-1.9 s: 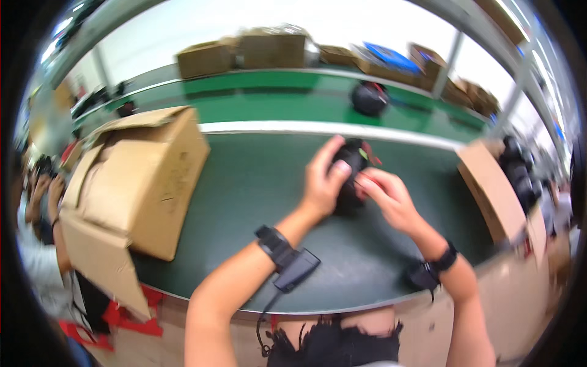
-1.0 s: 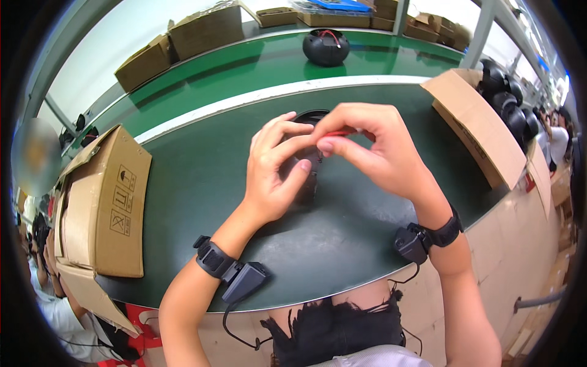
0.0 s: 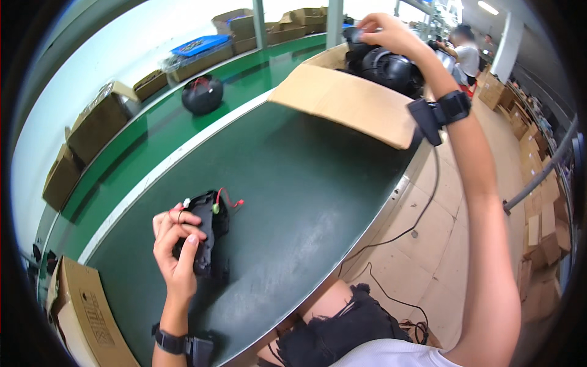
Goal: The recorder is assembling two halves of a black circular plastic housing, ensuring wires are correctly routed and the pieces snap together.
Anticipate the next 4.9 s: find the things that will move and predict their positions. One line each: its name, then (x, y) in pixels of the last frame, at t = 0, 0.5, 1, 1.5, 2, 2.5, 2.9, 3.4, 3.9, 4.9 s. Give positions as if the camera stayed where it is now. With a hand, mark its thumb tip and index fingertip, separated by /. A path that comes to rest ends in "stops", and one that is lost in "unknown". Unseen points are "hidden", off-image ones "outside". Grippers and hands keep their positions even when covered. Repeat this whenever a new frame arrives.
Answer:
black housing half with wires: (207, 234) (217, 234) (213, 229) (210, 229) (212, 235) (214, 246) (214, 236) (217, 240) (220, 246) (222, 248)
left hand: (198, 237)/(201, 238) (203, 235)/(209, 237) (202, 231)/(206, 238) (192, 233)/(197, 238) (201, 231)/(206, 233) (206, 229)/(213, 235) (207, 232)/(216, 234) (215, 240)/(223, 240) (219, 248)/(227, 242) (220, 247)/(228, 243)
right hand: (360, 38)/(358, 26) (236, 200)/(231, 179) (244, 201)/(240, 198) (239, 197)/(238, 193) (232, 201)/(229, 199) (215, 219)/(200, 207) (235, 215)/(207, 189) (229, 217)/(216, 197) (234, 225)/(219, 207) (233, 223)/(220, 205)

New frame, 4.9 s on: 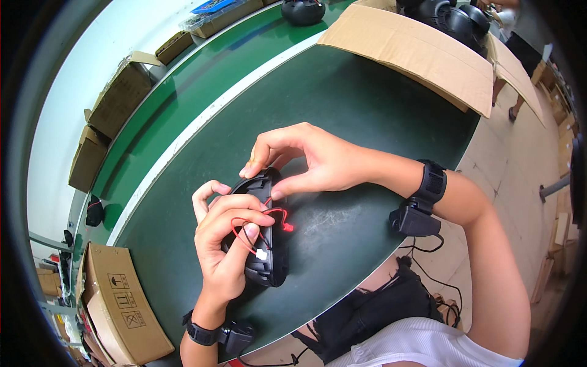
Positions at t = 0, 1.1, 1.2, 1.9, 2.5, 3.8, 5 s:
plain black housing half: hidden outside outside outside (327, 164) (328, 207) (325, 208)
left hand: (260, 229)/(269, 221) (247, 225)/(250, 226) (247, 225)/(250, 225) (256, 221)/(264, 218) (262, 218)/(271, 212) (262, 227)/(263, 221) (322, 268)/(246, 175)
right hand: (276, 195)/(259, 173) outside (430, 1)/outside outside (316, 141)/(300, 108) (332, 270)/(304, 154) (294, 146)/(263, 156)

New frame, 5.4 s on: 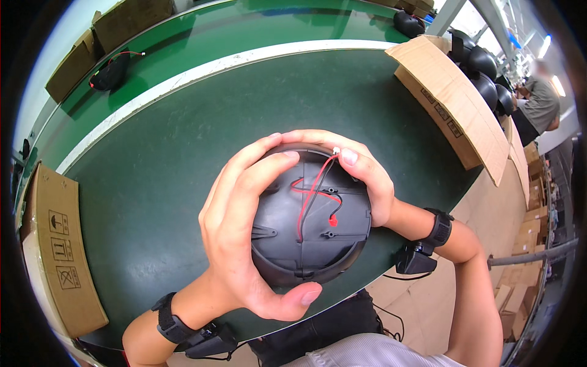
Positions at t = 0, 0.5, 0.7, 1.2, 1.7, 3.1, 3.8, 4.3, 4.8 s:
black housing half with wires: (278, 213) (227, 105) (216, 29) (240, 20) stops
plain black housing half: (336, 213) (285, 104) (253, 29) (285, 16) stops
black housing half with wires: (110, 73) (110, 73) (110, 73) (110, 73) (125, 59) (204, 174) (237, 168) (248, 185) (261, 199)
left hand: (321, 297)/(286, 154) (171, 150)/(186, 129) (178, 156)/(189, 136) (203, 154)/(206, 138) (196, 156)/(207, 144) (194, 160)/(196, 106) (265, 197)/(269, 171) (241, 185)/(264, 177) (246, 190)/(266, 175)
right hand: (345, 153)/(287, 140) (308, 39)/(268, 48) outside/(259, 5) outside (144, 59)/(144, 47) (260, 181)/(267, 172) (260, 203)/(247, 189) (294, 121)/(283, 102) (269, 147)/(270, 132)

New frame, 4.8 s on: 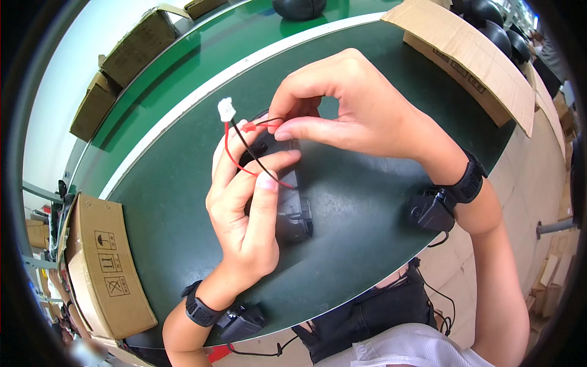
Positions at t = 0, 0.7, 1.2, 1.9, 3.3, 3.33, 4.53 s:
black housing half with wires: (283, 182) (302, 194) (298, 189) (291, 190) (267, 184) (268, 184) (262, 188)
plain black housing half: hidden hidden hidden hidden (470, 2) (466, 9) (368, 143)
left hand: (269, 176)/(289, 160) (287, 191)/(305, 169) (273, 188)/(298, 160) (268, 193)/(290, 160) (248, 175)/(271, 152) (249, 174)/(273, 151) (254, 172)/(277, 149)
right hand: (285, 132)/(284, 119) (295, 161)/(285, 146) (312, 159)/(268, 131) (308, 157)/(270, 133) (499, 32)/outside (499, 50)/outside (396, 110)/(362, 80)

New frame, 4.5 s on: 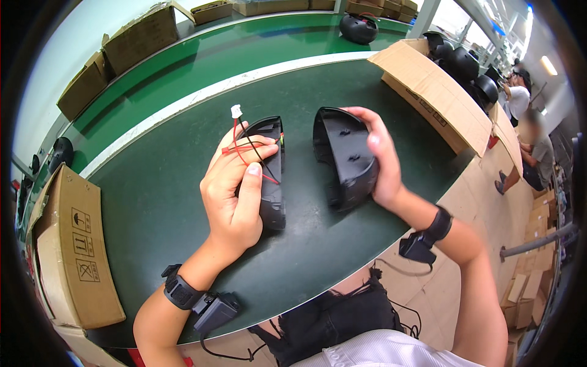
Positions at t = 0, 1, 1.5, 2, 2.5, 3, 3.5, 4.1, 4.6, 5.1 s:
black housing half with wires: (266, 174) (274, 184) (279, 186) (275, 188) (271, 194) (260, 178) (271, 145) (279, 98) (232, 54) (265, 38)
plain black housing half: (345, 156) (320, 181) (325, 183) (322, 185) (317, 193) (313, 179) (317, 158) (317, 88) (252, 48) (287, 37)
left hand: (254, 165)/(274, 149) (267, 172)/(287, 158) (276, 174)/(291, 163) (270, 177)/(287, 167) (275, 181)/(292, 168) (259, 185)/(252, 136) (311, 202)/(241, 108) (272, 148)/(218, 124) (260, 148)/(255, 172) (256, 153)/(254, 176)
right hand: (370, 130)/(345, 107) (335, 144)/(305, 122) (335, 152)/(308, 121) (340, 121)/(299, 122) (311, 120)/(265, 129) (324, 109)/(275, 116) (337, 103)/(299, 92) (289, 42)/(263, 52) (248, 26)/(251, 30) (236, 48)/(241, 65)

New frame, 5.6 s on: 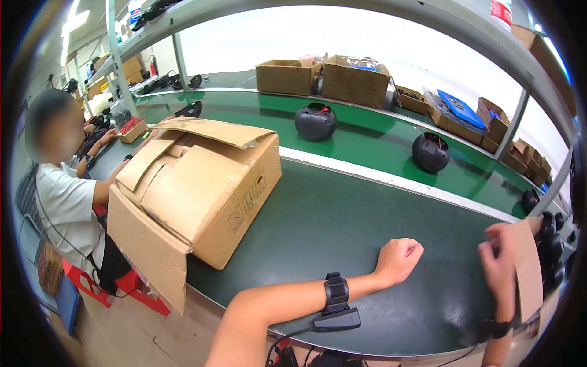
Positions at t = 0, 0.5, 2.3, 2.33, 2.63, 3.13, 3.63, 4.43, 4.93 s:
plain black housing half: hidden hidden (434, 253) (430, 256) (429, 250) (432, 234) stops
left hand: (418, 245)/(406, 257) (428, 243)/(416, 254) (415, 233)/(421, 210) (418, 236)/(424, 214) (413, 237)/(422, 219) (394, 225)/(398, 219) (404, 237)/(404, 237) (407, 251)/(406, 246) (417, 251)/(415, 246)
right hand: (488, 246)/(492, 236) (538, 244)/(546, 240) (465, 230)/(457, 236) (461, 232)/(453, 237) (444, 240)/(454, 228) (474, 246)/(492, 212) unknown

